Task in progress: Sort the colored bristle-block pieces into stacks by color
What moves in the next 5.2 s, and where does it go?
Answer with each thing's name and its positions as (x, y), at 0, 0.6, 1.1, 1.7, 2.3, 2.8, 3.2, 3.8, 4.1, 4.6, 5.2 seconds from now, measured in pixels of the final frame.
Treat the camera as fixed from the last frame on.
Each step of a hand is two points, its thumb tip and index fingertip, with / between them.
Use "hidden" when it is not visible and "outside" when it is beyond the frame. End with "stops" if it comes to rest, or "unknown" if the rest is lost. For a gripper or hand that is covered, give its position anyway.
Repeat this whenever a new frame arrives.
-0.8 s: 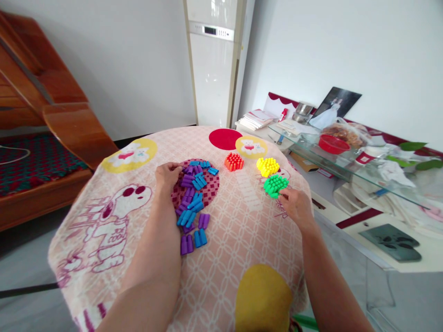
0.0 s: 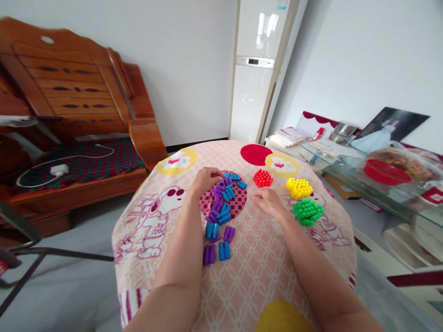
blue bristle block: hidden (236, 189) (255, 192) (260, 196) (262, 196) (262, 199) (263, 199) hidden hidden hidden hidden
blue bristle block: (235, 177) (235, 177) (235, 177) (237, 178) (256, 194) (258, 198) (259, 199) hidden hidden hidden hidden
left hand: (220, 180)/(223, 178) (234, 194)/(237, 193) (234, 179)/(239, 173) (236, 183)/(237, 177) (255, 199)/(253, 192) (256, 204)/(258, 194) (210, 220)/(212, 207) (251, 201)/(256, 189) (250, 205)/(256, 191) (254, 201)/(251, 194) (255, 202)/(258, 197)
right hand: (256, 199)/(256, 205) (254, 197)/(251, 196) (259, 196)/(259, 195) (263, 199)/(263, 199) (262, 200)/(267, 201) (267, 205)/(265, 197) stops

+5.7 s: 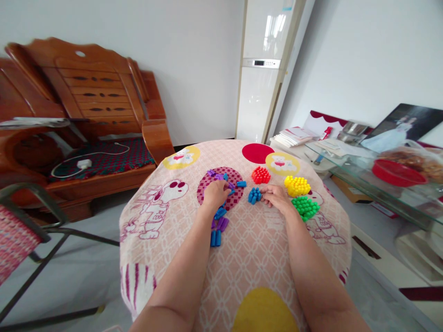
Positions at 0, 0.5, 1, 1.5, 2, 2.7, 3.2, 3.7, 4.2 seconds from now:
blue bristle block: (226, 176) (226, 176) (226, 176) (226, 176) (226, 176) (226, 176) (226, 176) (235, 177) (244, 177)
left hand: (228, 188)/(230, 186) (236, 193)/(239, 189) (243, 196)/(246, 192) (224, 212)/(226, 204) (237, 193)/(242, 191) (239, 197)/(241, 192) (241, 193)/(244, 191) (229, 179)/(230, 175) (238, 179)/(241, 176)

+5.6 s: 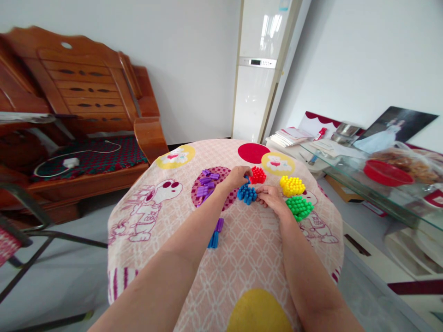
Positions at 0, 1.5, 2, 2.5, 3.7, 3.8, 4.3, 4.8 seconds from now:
blue bristle block: (213, 240) (213, 240) (213, 240) (213, 240) (230, 196) (232, 192) (238, 196) hidden
left hand: (244, 181)/(251, 178) (236, 194)/(235, 196) (242, 205)/(237, 194) (242, 203)/(237, 189) (229, 201)/(233, 193) (233, 198)/(237, 189) (218, 174)/(217, 167) (229, 186)/(230, 185)

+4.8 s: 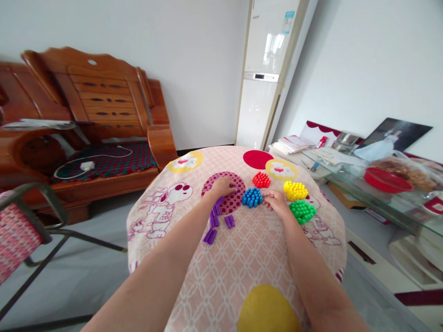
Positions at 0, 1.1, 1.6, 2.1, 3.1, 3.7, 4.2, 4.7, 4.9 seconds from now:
purple bristle block: hidden hidden (198, 220) (256, 228) (269, 227) stops
left hand: (236, 190)/(236, 189) (210, 213)/(212, 213) (207, 225)/(205, 215) (256, 234)/(264, 219) (216, 227)/(223, 222) (203, 231)/(207, 222) (222, 228)/(223, 220) unknown
right hand: (266, 200)/(263, 197) (265, 237)/(262, 232) (265, 237)/(262, 232) (261, 237)/(258, 233) (274, 228)/(270, 229) stops

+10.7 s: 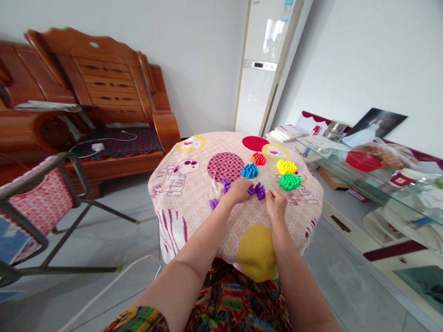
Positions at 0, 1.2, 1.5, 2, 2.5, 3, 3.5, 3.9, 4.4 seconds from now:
left hand: (248, 195)/(253, 189) (226, 188)/(225, 184) (235, 188)/(234, 188) (245, 189)/(248, 188) (261, 206)/(265, 208) (255, 200)/(258, 198) (256, 201)/(255, 191) (244, 194)/(246, 189) (234, 198)/(237, 196)

